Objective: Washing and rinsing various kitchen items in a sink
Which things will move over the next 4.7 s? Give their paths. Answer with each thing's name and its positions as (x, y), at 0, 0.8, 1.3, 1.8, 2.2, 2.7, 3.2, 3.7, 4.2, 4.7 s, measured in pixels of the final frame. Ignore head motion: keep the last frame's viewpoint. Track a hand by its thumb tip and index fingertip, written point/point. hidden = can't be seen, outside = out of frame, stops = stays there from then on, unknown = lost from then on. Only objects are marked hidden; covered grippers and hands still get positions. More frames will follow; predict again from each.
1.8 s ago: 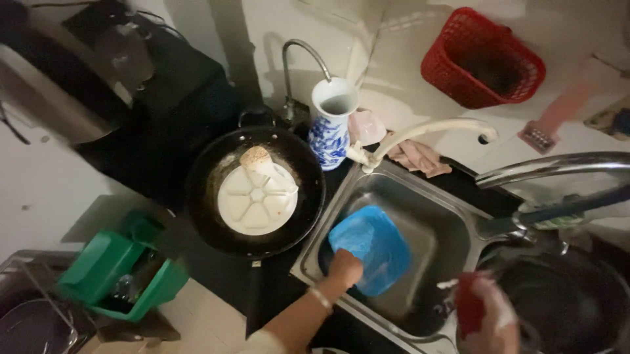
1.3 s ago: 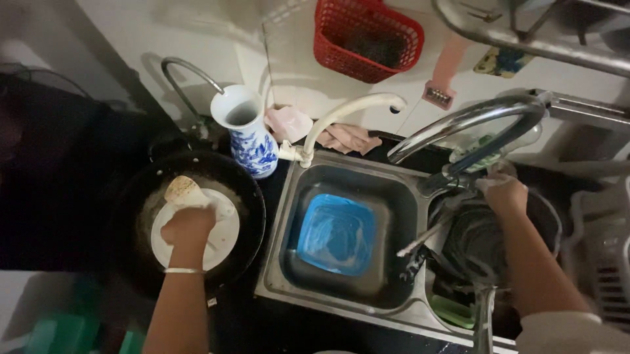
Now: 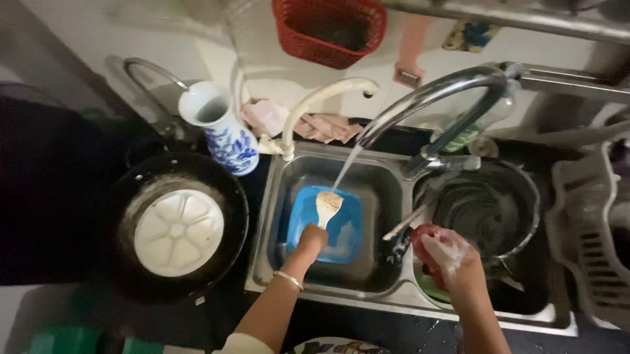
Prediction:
red scrubbing sponge: (428, 247) (425, 253) (422, 257) (420, 257) (421, 260) (421, 260) (417, 262) stops
white rice paddle: (327, 208) (322, 200) (319, 203) (324, 209) (327, 209) (321, 207) (314, 201) (326, 205) (326, 212) (332, 212)
left hand: (323, 234)/(319, 233) (319, 224)/(313, 222) (313, 226)/(306, 221) (315, 233)/(313, 231) (317, 234)/(315, 232) (310, 233)/(309, 232) (305, 225)/(306, 226) (311, 230)/(315, 233) (312, 235)/(314, 241) (317, 236)/(318, 240)
right hand: (428, 239)/(425, 241) (426, 243)/(419, 246) (423, 246)/(419, 245) (421, 245)/(411, 246) (423, 249)/(416, 247) (422, 248)/(410, 247) stops

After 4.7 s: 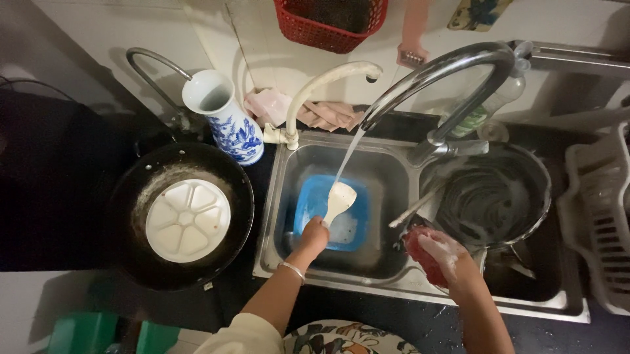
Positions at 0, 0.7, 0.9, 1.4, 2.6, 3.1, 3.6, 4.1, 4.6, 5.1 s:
white rice paddle: (339, 201) (326, 195) (327, 193) (337, 185) (337, 192) (328, 184) (320, 186) (323, 195) (342, 185) (333, 188)
left hand: (323, 225)/(325, 229) (317, 195)/(329, 212) (323, 201)/(338, 211) (333, 201)/(345, 204) (329, 201)/(340, 213) (324, 198)/(334, 204) (316, 201)/(327, 207) (317, 205)/(330, 215) (335, 197)/(346, 207) (325, 197)/(339, 212)

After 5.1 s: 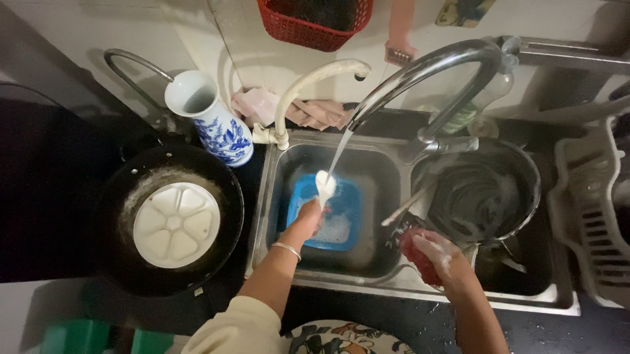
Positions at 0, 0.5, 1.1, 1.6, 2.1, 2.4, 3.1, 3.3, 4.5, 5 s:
red scrubbing sponge: (416, 252) (416, 253) (442, 221) (421, 155) (358, 157) (321, 183) (354, 167) (377, 186) (343, 193) (337, 187)
white rice paddle: (325, 187) (318, 184) (328, 196) (325, 191) (347, 194) (327, 205) (339, 191) (339, 199) (323, 204) (322, 191)
left hand: (316, 196)/(331, 212) (320, 209)/(317, 211) (330, 222)/(326, 224) (325, 215)/(322, 216) (343, 220)/(341, 217) (328, 211)/(332, 210) (333, 212)/(342, 224) (325, 218)/(339, 243) (323, 233)/(319, 257) (323, 218)/(316, 245)
right hand: (417, 237)/(406, 240) (414, 239)/(402, 241) (440, 201)/(438, 203) (423, 148)/(416, 140) (368, 163)/(358, 163) (308, 204)/(314, 178) (345, 175)/(346, 162) (376, 172)/(374, 175) (346, 210)/(346, 206) (322, 204)/(344, 199)

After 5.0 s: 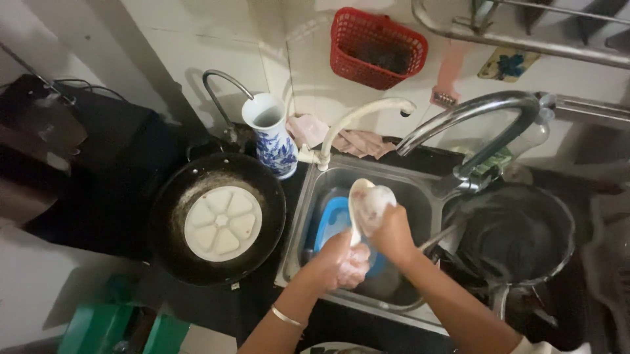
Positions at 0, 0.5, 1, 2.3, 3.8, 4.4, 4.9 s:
red scrubbing sponge: (372, 206) (385, 221) (368, 203) (408, 264) (362, 196) (368, 194) (361, 189)
white rice paddle: (358, 207) (381, 215) (369, 218) (334, 243) hidden hidden hidden
white round segmented mold tray: (222, 223) (222, 223) (222, 223) (223, 217) (366, 236) (351, 228) (351, 210)
left hand: (359, 230)/(351, 253) (373, 241)/(360, 259) (360, 243)/(360, 255) (211, 228)/(204, 242) (353, 223)/(351, 210) (341, 229)/(331, 213) (327, 210)/(314, 198)
right hand: (356, 220)/(377, 219) (401, 184)/(372, 204) (349, 234)/(355, 197) (411, 239)/(409, 243) (355, 192)/(354, 191) (376, 180)/(374, 189) (347, 188)/(352, 194)

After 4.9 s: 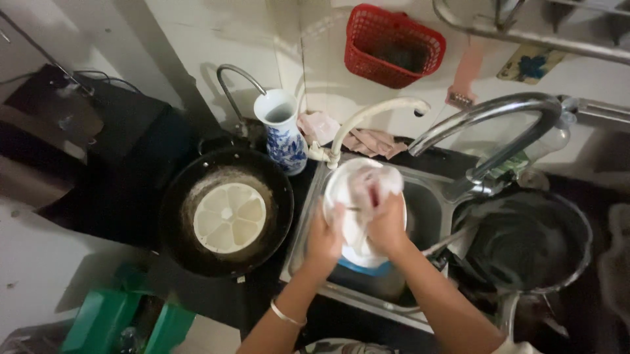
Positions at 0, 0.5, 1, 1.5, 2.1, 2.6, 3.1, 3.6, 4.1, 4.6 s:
red scrubbing sponge: (373, 192) (353, 225) (365, 214) (375, 213) (389, 214) (396, 209) (381, 203) (389, 210) (395, 221) (387, 214)
white round segmented mold tray: (362, 213) (368, 215) (356, 220) (354, 220) (354, 233) (355, 236) (354, 234) (358, 240) (366, 251) (363, 244)
left hand: (337, 212)/(323, 199) (335, 207)/(338, 197) (319, 201)/(326, 201) (310, 219)/(308, 210) (323, 227)/(307, 209) (306, 220)/(306, 214) (315, 200)/(317, 189) (317, 206)/(323, 201) (324, 213)/(325, 207) (326, 216)/(319, 211)
right hand: (359, 191)/(363, 197) (336, 244)/(352, 243) (357, 232)/(371, 226) (372, 224)/(383, 221) (370, 221)/(391, 222) (386, 198)/(383, 211) (363, 214)/(361, 204) (369, 215)/(382, 199) (379, 216)/(388, 216) (388, 213)/(377, 210)

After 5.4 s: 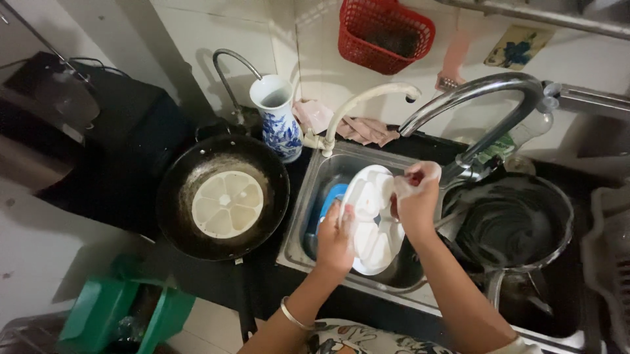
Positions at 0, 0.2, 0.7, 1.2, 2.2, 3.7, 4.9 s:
red scrubbing sponge: (409, 184) (395, 202) (414, 171) (363, 200) (382, 178) (385, 212) (398, 257)
white round segmented mold tray: (373, 219) (364, 214) (371, 222) (384, 228) (360, 211) (348, 199) (372, 217)
left hand: (345, 205)/(349, 213) (333, 202)/(337, 204) (341, 201)/(345, 215) (346, 202)/(357, 213) (318, 188)/(328, 193) (323, 227)/(315, 219) (267, 206)/(264, 206)
right hand: (399, 185)/(411, 173) (382, 195)/(392, 190) (405, 157)/(414, 162) (347, 194)/(352, 196) (371, 177)/(377, 171) (358, 199)/(368, 196) (393, 230)/(397, 234)

